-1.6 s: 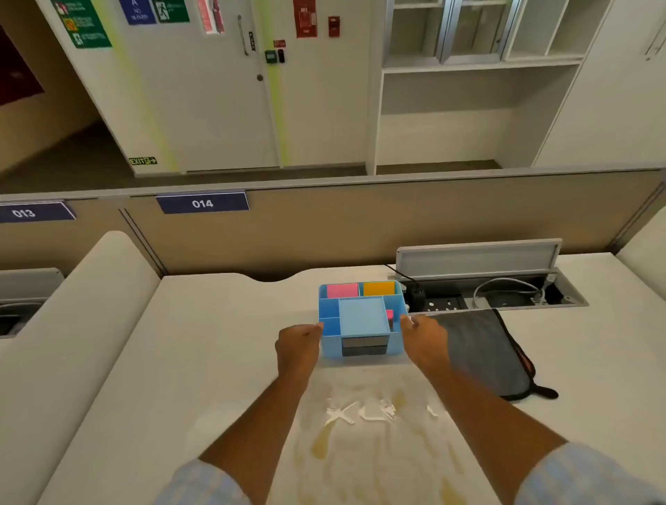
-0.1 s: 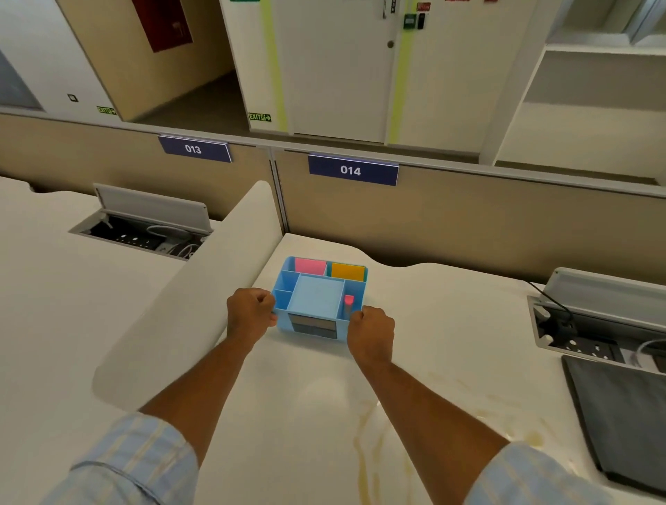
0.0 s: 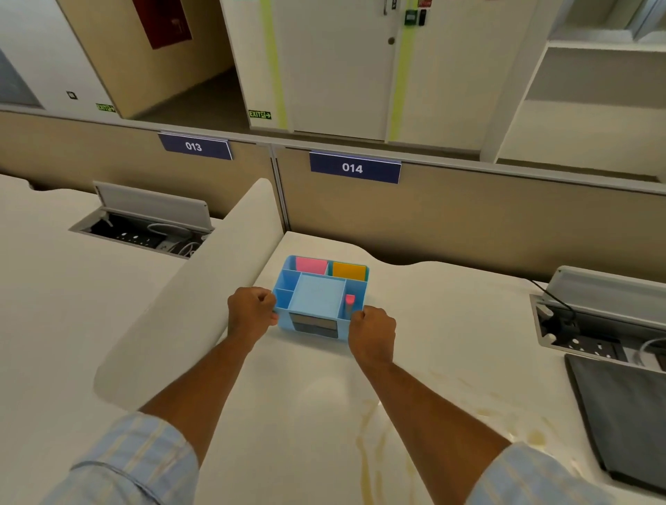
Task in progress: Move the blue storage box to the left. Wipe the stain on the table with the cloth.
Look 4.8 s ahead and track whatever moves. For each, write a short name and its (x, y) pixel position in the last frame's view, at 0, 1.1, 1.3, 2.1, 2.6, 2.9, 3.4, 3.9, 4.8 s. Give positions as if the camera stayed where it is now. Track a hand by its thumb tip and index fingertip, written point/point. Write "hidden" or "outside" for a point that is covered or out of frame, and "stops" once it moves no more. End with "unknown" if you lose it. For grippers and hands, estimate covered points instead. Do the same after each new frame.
grey cloth with black trim: (631, 420) (631, 420) (631, 420) (635, 427) (587, 485) (587, 486) (570, 460) (557, 453) (477, 404)
left hand: (272, 291)/(271, 305) (327, 379)/(322, 359) (335, 406)/(327, 379) (343, 417)/(332, 388) (324, 414)/(316, 380) (307, 412)/(300, 382) stops
right hand: (357, 308)/(361, 316) (559, 400)/(579, 386) (595, 444)/(622, 438) outside (602, 501)/(616, 471) (566, 486)/(576, 438) (523, 446)/(537, 407) (517, 445)/(530, 404) (426, 409)/(440, 367)

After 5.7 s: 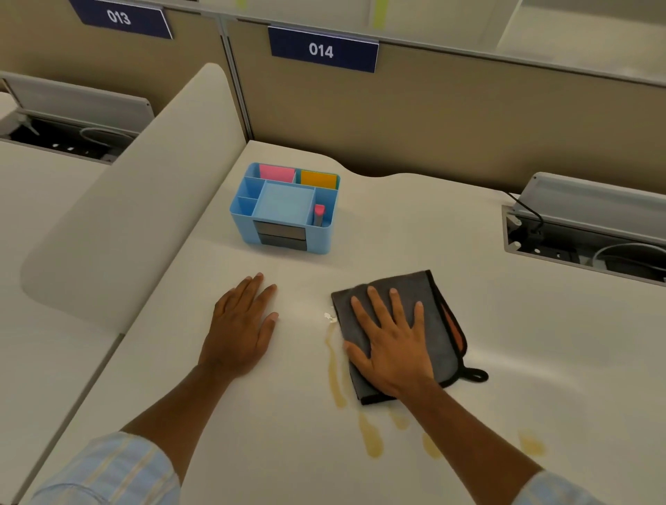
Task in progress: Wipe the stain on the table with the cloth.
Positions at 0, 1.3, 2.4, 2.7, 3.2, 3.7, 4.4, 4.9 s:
grey cloth with black trim: (398, 333) (380, 321) (356, 384) (410, 400) (387, 411) (428, 392) (511, 412) (529, 468)
right hand: (348, 340)/(359, 299) (337, 314)/(345, 282) (311, 411)/(308, 359) (369, 421)/(363, 369) (342, 433)/(339, 378) (381, 397)/(385, 351) (460, 405)/(469, 361) (477, 475)/(483, 417)

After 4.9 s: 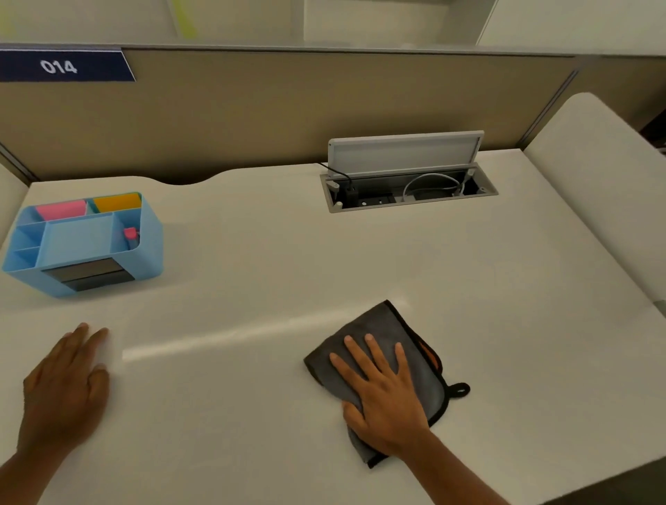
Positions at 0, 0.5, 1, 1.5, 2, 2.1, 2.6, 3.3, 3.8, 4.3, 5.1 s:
grey cloth with black trim: (379, 377) (372, 326) (413, 322) (364, 320) (368, 271) (349, 265) (348, 284) (253, 280) (178, 330) (214, 379) (361, 385)
left hand: (94, 367)/(101, 336) (95, 370)/(101, 336) (94, 368)/(100, 333) (93, 369)/(100, 334) (93, 369)/(97, 333) (93, 368)/(99, 332) (92, 367)/(98, 332) (92, 367)/(95, 333) (88, 356)/(77, 325) (69, 359)/(65, 333) (96, 373)/(92, 349)
right hand: (346, 404)/(336, 355) (337, 339)/(331, 301) (379, 323)/(384, 288) (332, 341)/(324, 301) (332, 270)/(335, 243) (313, 268)/(314, 242) (321, 294)/(314, 267) (212, 286)/(214, 257) (120, 351)/(126, 313) (179, 419)/(162, 378) (320, 384)/(328, 343)

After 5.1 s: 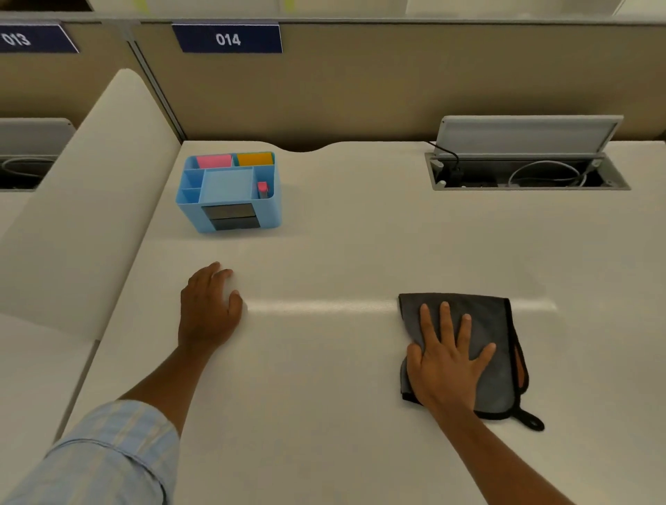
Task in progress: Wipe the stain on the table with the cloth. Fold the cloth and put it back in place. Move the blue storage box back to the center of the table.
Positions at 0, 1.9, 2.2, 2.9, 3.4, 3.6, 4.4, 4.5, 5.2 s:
grey cloth with black trim: (461, 354) (383, 348) (408, 325) (501, 217) (503, 232) (501, 234) (514, 234) stops
left hand: (233, 296)/(228, 278) (369, 399)/(376, 403) (400, 368)/(391, 375) (496, 204)/(487, 213) (501, 224)/(493, 232) (501, 228)/(489, 232) (379, 238)/(378, 243) (337, 235)/(337, 239) (180, 198)/(183, 203)
right hand: (419, 345)/(428, 309) (438, 361)/(448, 348) (471, 311)/(477, 303) (568, 197)/(576, 197) (563, 227)/(578, 229) (566, 231)/(585, 236) (426, 237)/(441, 218) (396, 232)/(408, 213) (270, 196)/(285, 187)

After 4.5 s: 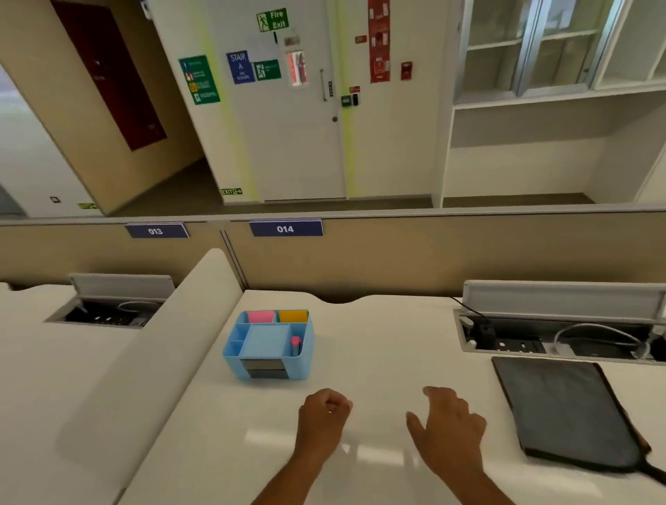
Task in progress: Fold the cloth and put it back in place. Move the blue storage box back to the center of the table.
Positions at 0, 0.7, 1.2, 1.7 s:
blue storage box: (270, 344) (270, 344) (280, 345) (378, 350)
left hand: (348, 404)/(348, 409) (224, 351)/(225, 355) (239, 356)/(238, 360) (335, 362)/(338, 366)
right hand: (408, 408)/(424, 385) (294, 356)/(311, 344) (302, 364)/(313, 345) (410, 374)/(414, 352)

